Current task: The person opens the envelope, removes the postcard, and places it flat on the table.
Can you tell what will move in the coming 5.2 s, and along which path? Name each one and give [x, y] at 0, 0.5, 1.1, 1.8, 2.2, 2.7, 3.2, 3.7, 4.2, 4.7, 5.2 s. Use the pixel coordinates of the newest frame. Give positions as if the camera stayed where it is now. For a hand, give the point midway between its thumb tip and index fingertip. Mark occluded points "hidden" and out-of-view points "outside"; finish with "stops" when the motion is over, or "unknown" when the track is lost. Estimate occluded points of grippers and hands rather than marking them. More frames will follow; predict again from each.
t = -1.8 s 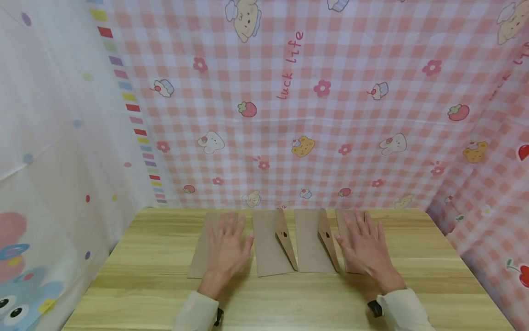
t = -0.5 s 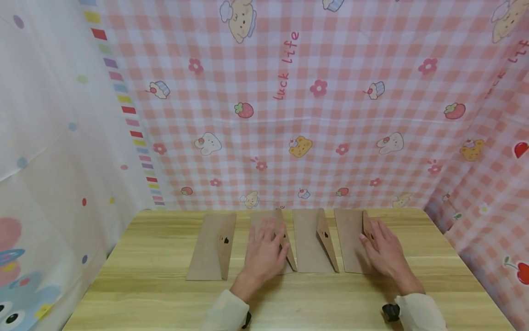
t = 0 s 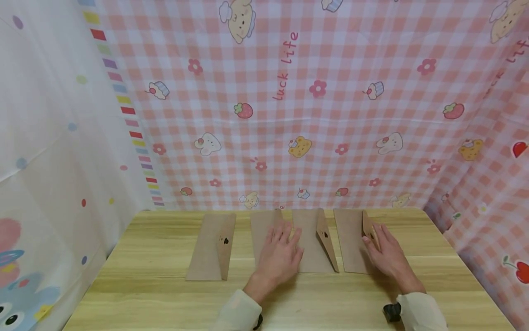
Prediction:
left hand: [298, 234] [315, 240] [341, 256] [356, 269] [359, 274] [359, 278] unknown
right hand: [363, 228] [363, 232] [359, 233] [359, 233] [358, 233] [357, 233] [358, 232] [361, 232] [365, 231] [368, 231] [374, 231]

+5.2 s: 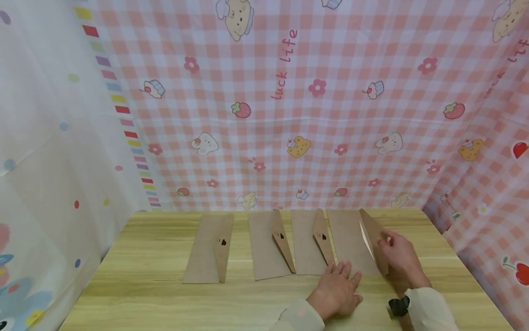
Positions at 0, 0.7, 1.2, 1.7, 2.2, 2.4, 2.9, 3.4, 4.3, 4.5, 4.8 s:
right hand: [373, 232] [372, 233] [368, 233] stops

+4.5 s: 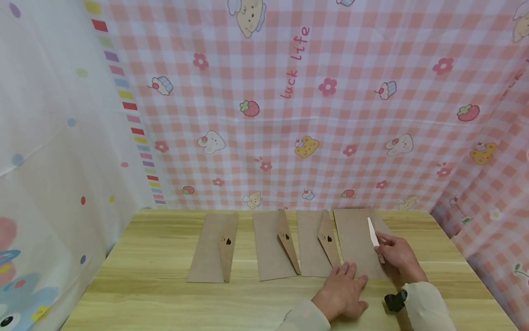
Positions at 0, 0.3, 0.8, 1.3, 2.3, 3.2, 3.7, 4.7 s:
right hand: [371, 237] [371, 237] [372, 236] [374, 237] [377, 235] [380, 234] stops

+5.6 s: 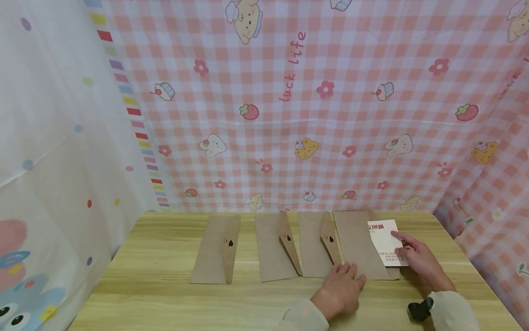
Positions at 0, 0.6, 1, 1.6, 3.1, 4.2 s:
white postcard with red lettering: [386, 243] [387, 242] [387, 242] [388, 241] [395, 240] [403, 240]
right hand: [386, 237] [387, 235] [388, 234] [389, 234] [399, 233] [406, 234]

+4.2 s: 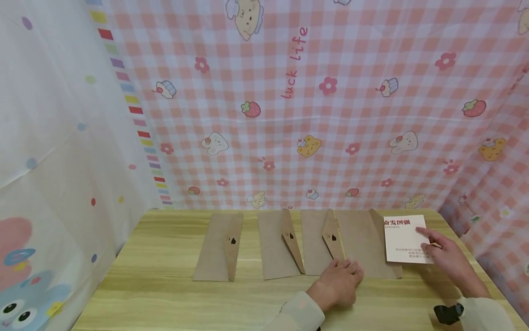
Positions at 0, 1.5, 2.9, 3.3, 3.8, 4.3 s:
white postcard with red lettering: [407, 239] [407, 254] [407, 273] [411, 280] [409, 292] [404, 298]
right hand: [411, 232] [405, 241] [409, 258] [409, 265] [409, 275] [409, 283]

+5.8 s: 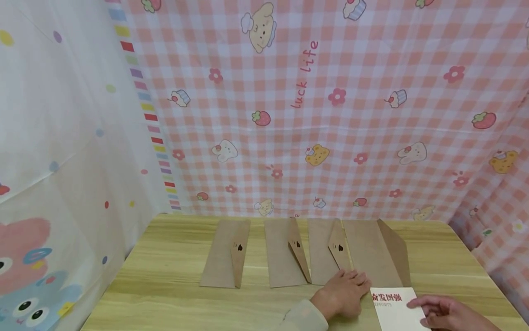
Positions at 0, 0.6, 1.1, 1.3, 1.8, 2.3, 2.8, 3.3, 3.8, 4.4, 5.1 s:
right hand: [408, 306] [409, 310] [407, 310] [406, 309] [406, 308] [407, 309] [405, 308] [402, 303] [397, 291] [377, 271] [345, 245]

